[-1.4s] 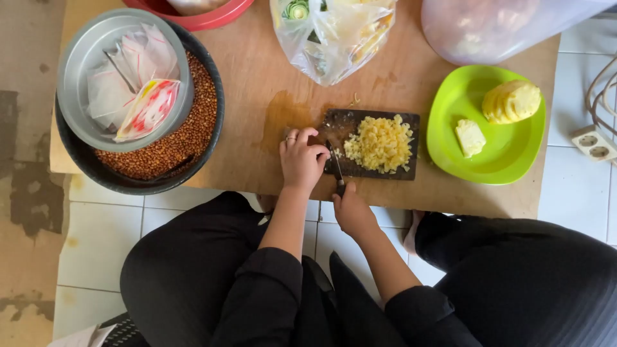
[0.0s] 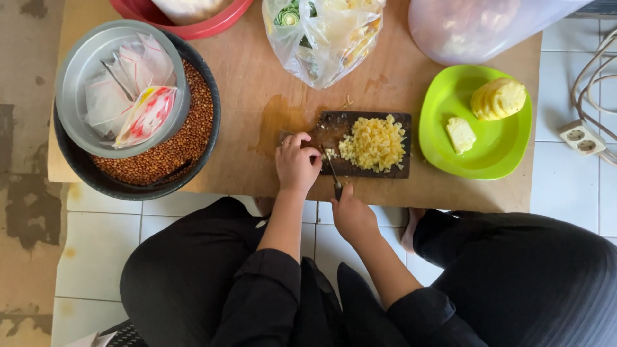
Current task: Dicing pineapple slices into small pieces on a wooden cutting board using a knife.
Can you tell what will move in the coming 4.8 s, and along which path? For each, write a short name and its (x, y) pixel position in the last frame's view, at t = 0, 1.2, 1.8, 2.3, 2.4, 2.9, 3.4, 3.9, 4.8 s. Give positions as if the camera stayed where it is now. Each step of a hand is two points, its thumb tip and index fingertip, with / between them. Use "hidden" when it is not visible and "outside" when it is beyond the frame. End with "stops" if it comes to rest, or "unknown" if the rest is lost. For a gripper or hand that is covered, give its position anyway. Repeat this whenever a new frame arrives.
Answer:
black-handled kitchen knife: (335, 180) (332, 181) (351, 178) (366, 175) (367, 174) (372, 177) (404, 188) (413, 186) (462, 184)
left hand: (316, 159)/(317, 159) (308, 142)/(308, 138) (315, 156)/(316, 152) (341, 165)/(341, 155) (344, 166)/(348, 154) (362, 192)/(358, 162) (372, 201)/(411, 175) (357, 184)/(380, 145) (366, 181)/(366, 147)
right hand: (331, 202)/(347, 202) (330, 213)/(344, 203) (347, 204)/(364, 194) (364, 192)/(364, 185) (368, 193)/(366, 187) (378, 206)/(379, 196) (413, 216)/(423, 198) (413, 211)/(422, 197) (503, 205)/(498, 217)

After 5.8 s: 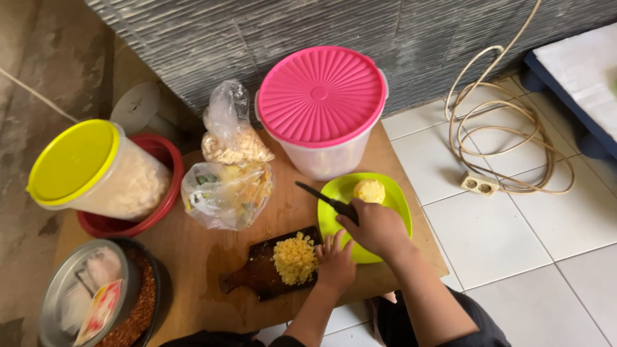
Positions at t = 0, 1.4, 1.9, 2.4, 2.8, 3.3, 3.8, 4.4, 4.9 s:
black-handled kitchen knife: (330, 201) (323, 187) (322, 197) (284, 241) (289, 293) (279, 301) (279, 295) (289, 289) (288, 291)
pale yellow pineapple slice: hidden hidden (356, 242) (259, 270) (266, 274) (262, 282) (266, 275) stops
left hand: (352, 261)/(352, 247) (335, 209)/(344, 197) (350, 247)/(345, 242) (257, 272)/(250, 271) (259, 274)/(262, 275) (259, 288)/(252, 274) (268, 287)/(263, 270) (264, 290)/(264, 269) (267, 288)/(268, 268)
right hand: (340, 218)/(356, 219) (338, 209)/(350, 203) (334, 216)/(346, 205) (299, 263)/(309, 244) (298, 321)/(305, 313) (282, 324)/(290, 320) (284, 322)/(292, 310) (295, 320)/(308, 296) (300, 320)/(305, 296)

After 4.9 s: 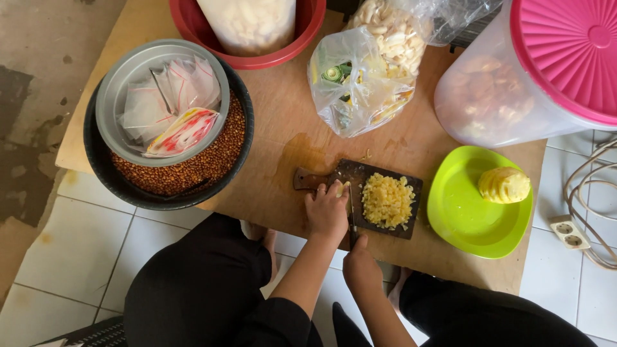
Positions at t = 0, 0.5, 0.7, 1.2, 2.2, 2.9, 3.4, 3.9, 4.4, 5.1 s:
right hand: (357, 256)/(367, 237) (359, 258)/(368, 236) (354, 268)/(365, 249) (362, 268)/(375, 242) (354, 252)/(365, 225) (354, 275)/(365, 250) (358, 265)/(368, 262) (347, 256)/(361, 239) (344, 258)/(361, 239) (344, 274)/(360, 251)

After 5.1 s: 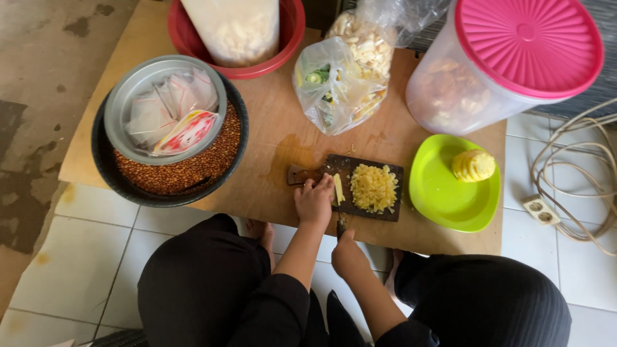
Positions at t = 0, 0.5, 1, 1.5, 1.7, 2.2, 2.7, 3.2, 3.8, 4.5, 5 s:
black-handled kitchen knife: (340, 219) (340, 215) (340, 207) (339, 211) (340, 210) (337, 211) (336, 214) (336, 211) (333, 214) (376, 205) (368, 208)
left hand: (333, 198)/(332, 180) (333, 199)/(332, 181) (332, 196)/(329, 181) (332, 195)/(331, 180) (332, 197)/(329, 179) (332, 194)/(338, 183) (335, 191)/(338, 190) (334, 189)/(339, 189) (329, 190)/(335, 192) (341, 190)/(331, 196) (341, 190)/(335, 194)
right hand: (341, 258)/(354, 236) (336, 250)/(349, 229) (337, 241)/(350, 223) (338, 242)/(347, 226) (335, 240)/(347, 226) (332, 236)/(349, 223) (330, 235)/(348, 222) (329, 235)/(347, 224) (326, 238)/(342, 232) (365, 235)/(380, 233) (368, 235)/(379, 233)

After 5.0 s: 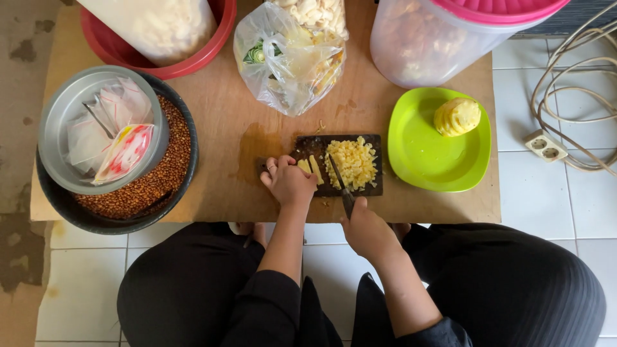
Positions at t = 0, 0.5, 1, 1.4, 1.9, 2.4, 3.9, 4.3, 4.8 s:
black-handled kitchen knife: (344, 189) (325, 193) (315, 195) (314, 198) (315, 194) (316, 204) (316, 195) (312, 196) (310, 198)
left hand: (314, 174)/(309, 179) (304, 178)/(306, 177) (302, 184)/(298, 168) (306, 185)/(302, 168) (307, 181)/(303, 166) (308, 183)/(303, 165) (305, 178)/(309, 176) (300, 185)/(293, 163) (302, 179)/(299, 169)
right hand: (348, 218)/(361, 213) (327, 221)/(340, 216) (313, 223)/(327, 220) (315, 229)/(329, 213) (321, 225)/(331, 203) (318, 238)/(333, 216) (316, 224)/(330, 216) (307, 225)/(322, 222) (308, 228)/(321, 223)

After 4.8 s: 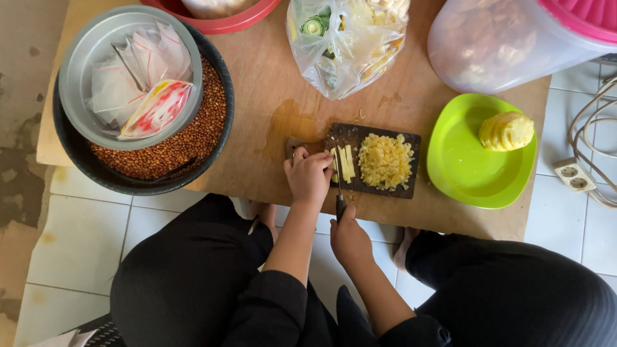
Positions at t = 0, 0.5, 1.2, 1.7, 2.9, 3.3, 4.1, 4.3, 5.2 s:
black-handled kitchen knife: (339, 192) (340, 184) (349, 179) (342, 184) (340, 194) (338, 191) stops
left hand: (332, 170)/(331, 159) (334, 171)/(332, 158) (333, 172)/(335, 159) (334, 172)/(338, 170) (327, 168)/(325, 161) (329, 168)/(325, 158) (328, 168)/(326, 159) (327, 168)/(327, 159) (320, 162)/(330, 149)
right hand: (333, 222)/(346, 219) (336, 212)/(350, 198) (343, 205)/(353, 198) (336, 209)/(350, 202) (335, 222)/(349, 219) (333, 221)/(346, 215) (337, 212)/(349, 206) (338, 219)/(352, 209) (332, 216)/(349, 210)

